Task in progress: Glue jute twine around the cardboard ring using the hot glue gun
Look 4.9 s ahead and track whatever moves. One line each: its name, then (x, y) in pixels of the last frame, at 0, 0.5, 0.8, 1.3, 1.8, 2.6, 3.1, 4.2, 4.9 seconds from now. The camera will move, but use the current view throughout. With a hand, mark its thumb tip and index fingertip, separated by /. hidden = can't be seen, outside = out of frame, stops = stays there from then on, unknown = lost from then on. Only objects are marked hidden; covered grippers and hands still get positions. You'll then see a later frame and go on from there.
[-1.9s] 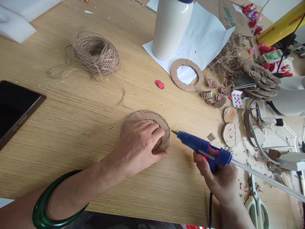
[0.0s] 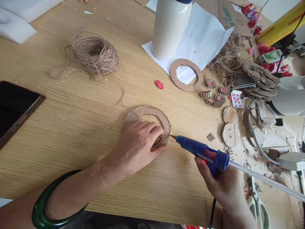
right hand: (196, 157)/(200, 166) (197, 158)/(200, 167) (196, 158)/(202, 168) (195, 159)/(198, 167) (196, 160)/(201, 171) (197, 156)/(205, 171) (197, 156)/(202, 168) stops

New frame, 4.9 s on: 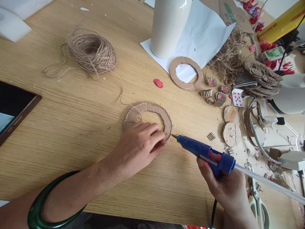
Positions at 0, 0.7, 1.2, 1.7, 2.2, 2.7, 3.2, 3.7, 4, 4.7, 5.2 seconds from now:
blue hot glue gun: (208, 155) (205, 156) (203, 159) (203, 159) (203, 161) (202, 161) (202, 161) (203, 160) (203, 159) (207, 154) (211, 155)
right hand: (198, 157)/(204, 169) (196, 158)/(202, 169) (196, 162)/(201, 171) (195, 162)/(201, 171) (196, 165)/(199, 170) (195, 167)/(199, 174) (194, 167)/(199, 173) (195, 165)/(199, 173) (194, 162)/(201, 173) (197, 158)/(202, 166) (198, 156)/(208, 174)

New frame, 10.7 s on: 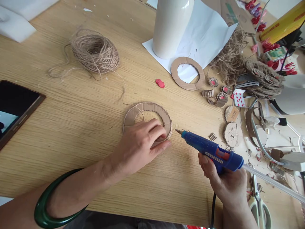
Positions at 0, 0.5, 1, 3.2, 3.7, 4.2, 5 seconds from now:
blue hot glue gun: (214, 152) (210, 142) (208, 137) (207, 135) (211, 137) (215, 138) (205, 136)
cardboard ring edged with twine: (147, 125) (148, 125) (146, 126) (146, 126) (146, 126) (146, 126) (149, 117)
left hand: (169, 140)/(163, 140) (173, 145)/(152, 160) (174, 155)/(155, 168) unknown
right hand: (200, 156)/(202, 165) (202, 148)/(203, 164) (202, 140)/(197, 153) (203, 136)/(195, 146) unknown

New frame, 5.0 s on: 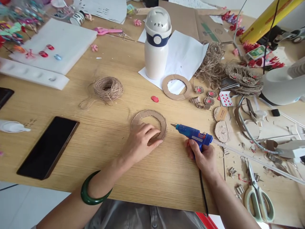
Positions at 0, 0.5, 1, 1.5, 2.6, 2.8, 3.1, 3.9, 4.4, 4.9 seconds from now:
blue hot glue gun: (194, 135) (192, 138) (191, 139) (192, 140) (189, 143) (189, 143) (189, 145) (188, 147) (190, 144) (189, 143)
left hand: (161, 139)/(160, 134) (161, 140)/(159, 140) (159, 141)/(158, 141) (157, 142)/(156, 143) (157, 146)/(151, 145) (157, 144)/(152, 145) stops
right hand: (189, 139)/(187, 148) (188, 142)/(188, 151) (187, 143)/(190, 155) (188, 144)/(192, 154) (187, 146)/(190, 154) (186, 147)/(187, 152) (186, 149)/(185, 153) (185, 151)/(187, 156) (186, 148)/(187, 153) (185, 148)/(187, 153)

